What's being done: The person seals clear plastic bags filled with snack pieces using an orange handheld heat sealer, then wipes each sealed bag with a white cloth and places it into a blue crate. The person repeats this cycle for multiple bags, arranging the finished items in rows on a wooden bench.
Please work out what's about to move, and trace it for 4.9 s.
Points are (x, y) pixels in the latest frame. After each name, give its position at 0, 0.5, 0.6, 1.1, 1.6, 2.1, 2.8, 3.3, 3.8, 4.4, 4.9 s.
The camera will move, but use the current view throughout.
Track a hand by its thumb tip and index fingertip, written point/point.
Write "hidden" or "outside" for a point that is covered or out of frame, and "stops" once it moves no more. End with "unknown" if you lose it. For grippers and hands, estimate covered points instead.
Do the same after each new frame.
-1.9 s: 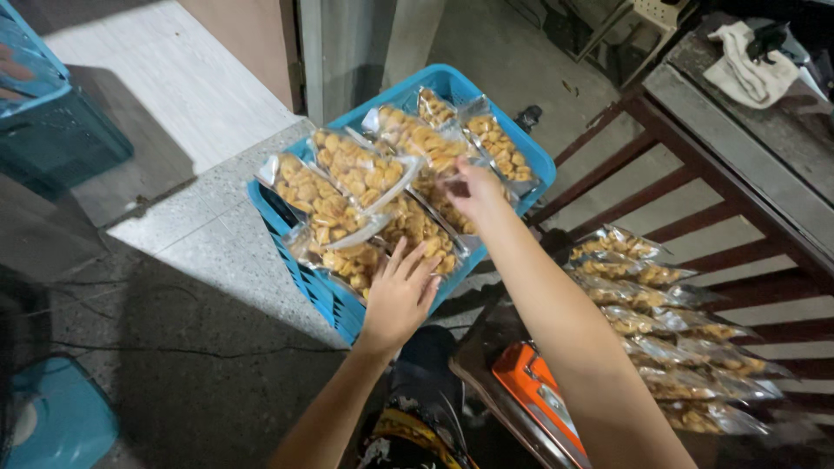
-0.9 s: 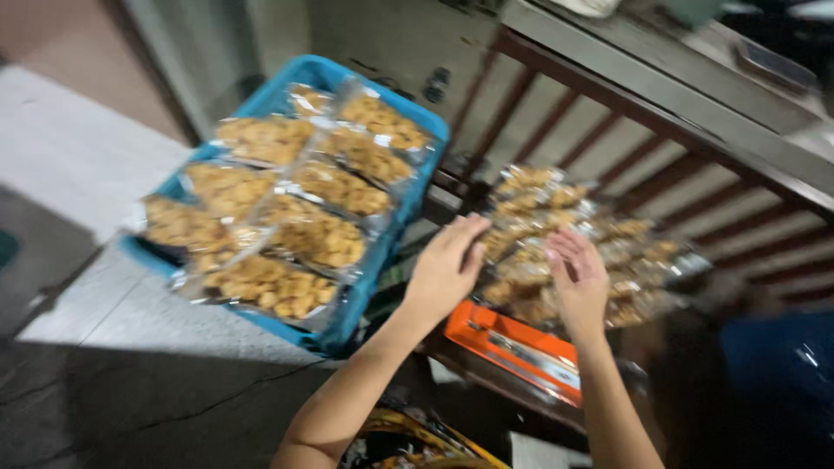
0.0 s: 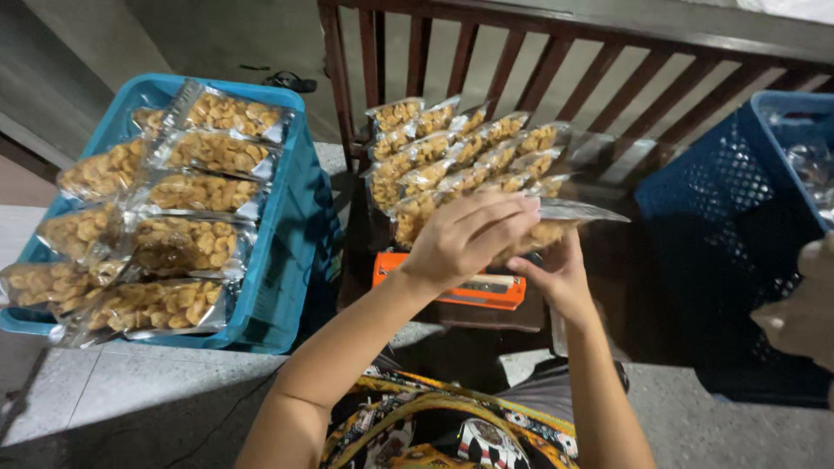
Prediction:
clear bag of snacks: (541, 231) (507, 334) (505, 344) (481, 354) (465, 343) stops
orange heat sealer: (453, 285) (453, 285) (453, 285) (452, 267) (447, 269) stops
left hand: (514, 236)/(523, 219) (493, 342)/(488, 315) (488, 347)/(482, 324) (471, 343)/(468, 334) (461, 334)/(456, 323) (461, 337)/(453, 325) (463, 335)/(449, 321) stops
right hand: (512, 262)/(542, 209) (521, 333)/(512, 324) (535, 324)/(526, 315) (533, 252)/(538, 249) (530, 259)/(531, 253) (529, 262)/(529, 258) (528, 258)/(526, 257) (531, 262)/(526, 260) (536, 262)/(529, 266) stops

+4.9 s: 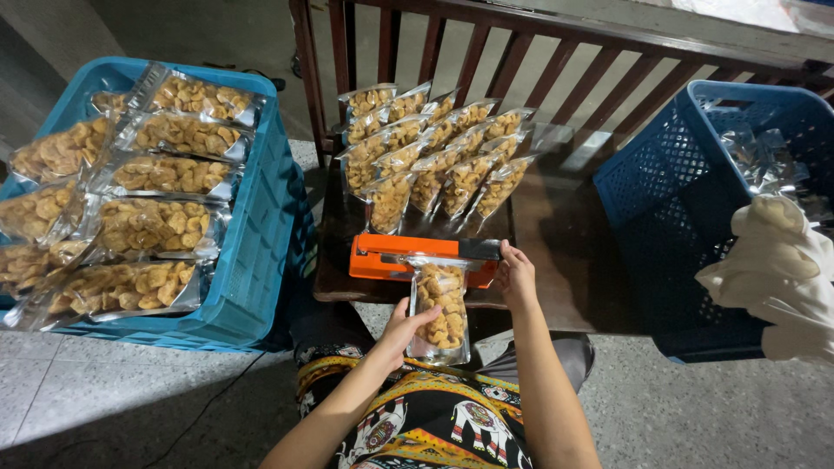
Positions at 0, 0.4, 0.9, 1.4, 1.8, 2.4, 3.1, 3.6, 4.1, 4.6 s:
clear bag of snacks: (440, 307) (439, 307) (441, 308) (440, 313) (410, 330) (303, 317) (96, 89) (109, 125) (34, 131) (79, 118)
orange heat sealer: (422, 255) (422, 255) (422, 255) (422, 253) (408, 272) stops
left hand: (440, 310)/(423, 301) (438, 311)/(428, 302) (439, 307)/(431, 305) (427, 302)/(440, 306) (388, 343)/(403, 313) (183, 311)/(208, 277) (59, 120)/(21, 79) (78, 142)/(74, 131) (84, 140)/(56, 118) (365, 213)/(366, 194)
right hand: (506, 241)/(501, 250) (503, 243)/(500, 251) (504, 241)/(507, 246) (498, 248)/(509, 231) (451, 302)/(436, 267) (346, 292)/(338, 264) (149, 89)/(142, 101) (134, 118)/(139, 120) (161, 122)/(159, 142) (407, 217)/(399, 192)

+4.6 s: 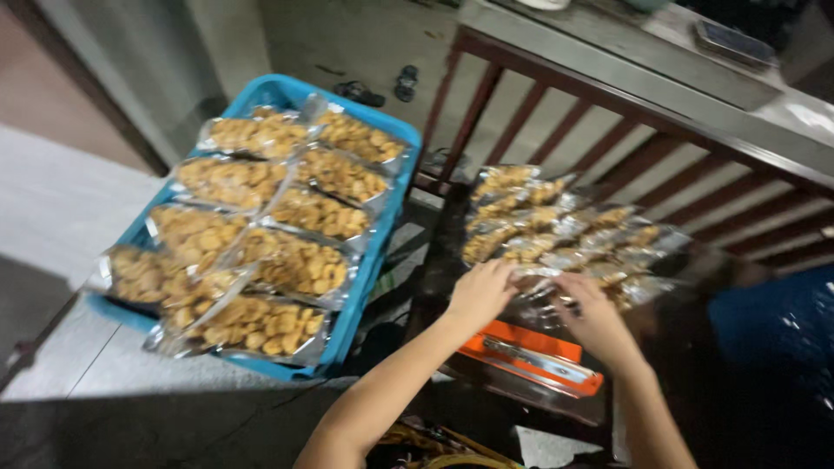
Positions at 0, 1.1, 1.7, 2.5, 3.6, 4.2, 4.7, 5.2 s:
clear bag of snacks: (532, 289) (582, 414) (542, 403) stops
orange heat sealer: (528, 358) (528, 358) (528, 334) stops
left hand: (509, 287)/(514, 267) (604, 458)/(582, 384) (555, 427)/(533, 369) (558, 426)/(535, 367) (560, 423)/(537, 366) stops
right hand: (556, 306)/(554, 278) (646, 416)/(639, 393) (641, 348)/(640, 350) (628, 351)/(620, 347) (623, 349)/(614, 345) stops

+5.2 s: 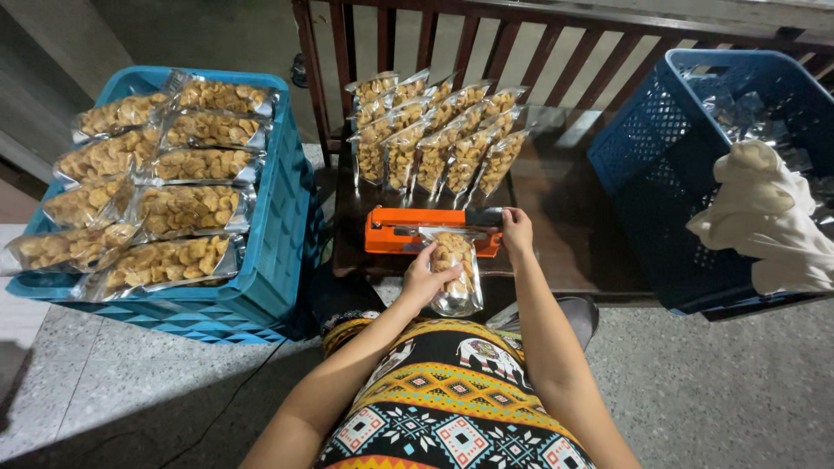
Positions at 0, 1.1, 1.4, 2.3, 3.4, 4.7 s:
clear bag of snacks: (455, 270) (455, 271) (455, 272) (455, 272) (460, 272) (252, 198)
left hand: (460, 270)/(433, 245) (460, 270)/(435, 245) (460, 269)/(434, 245) (459, 269)/(433, 244) (458, 277)/(449, 247) (244, 241)/(265, 180)
right hand: (504, 209)/(500, 208) (504, 207)/(500, 206) (504, 207)/(500, 207) (504, 208)/(498, 207) (502, 239)/(510, 226) (334, 200)/(341, 176)

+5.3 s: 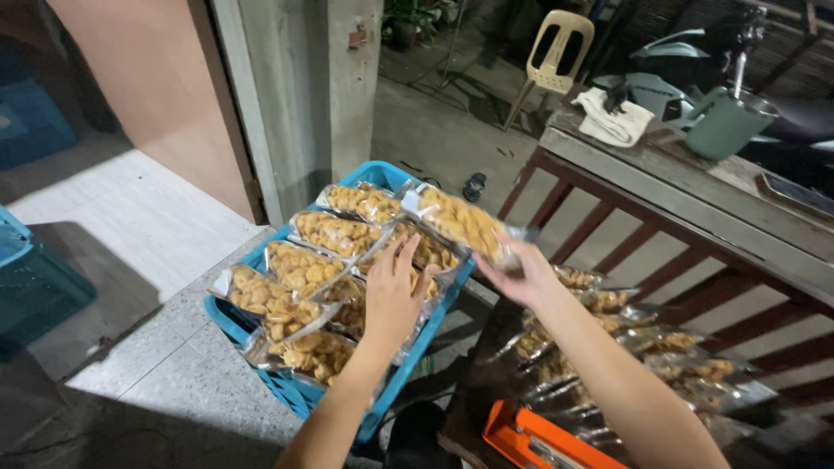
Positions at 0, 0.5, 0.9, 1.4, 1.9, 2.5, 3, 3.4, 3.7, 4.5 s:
clear bag of snacks: (461, 223) (393, 182) (389, 173) (389, 173) hidden hidden hidden hidden hidden hidden
left hand: (433, 270)/(415, 239) (420, 269)/(413, 243) (425, 273)/(425, 246) (448, 299)/(455, 292) outside outside outside outside outside outside
right hand: (504, 239)/(495, 238) (429, 184)/(424, 194) (459, 212)/(454, 220) outside outside outside outside outside outside outside

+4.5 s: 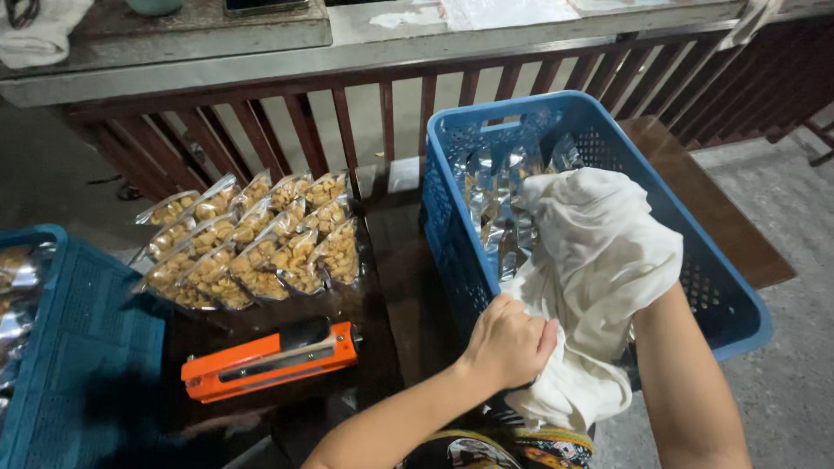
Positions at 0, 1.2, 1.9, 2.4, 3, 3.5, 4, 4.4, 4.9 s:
white cloth: (593, 280) (592, 270) (657, 251) (645, 284) (627, 290) (629, 292) (626, 285) (631, 277) (628, 296)
left hand: (558, 328)/(536, 341) (555, 338)/(538, 339) (552, 348)/(543, 339) (532, 343)/(535, 331) (538, 335)/(538, 327) (535, 336)/(537, 331) (535, 332)/(539, 328) (537, 335)/(537, 331) (533, 343)/(535, 339)
right hand: (556, 203)/(554, 197) (574, 180)/(571, 170) (668, 135)/(667, 123) (633, 154)/(632, 139) (633, 167)/(634, 152) (634, 169)/(634, 154) (633, 162)/(632, 146) (634, 154)/(631, 136) (628, 172)/(626, 154)

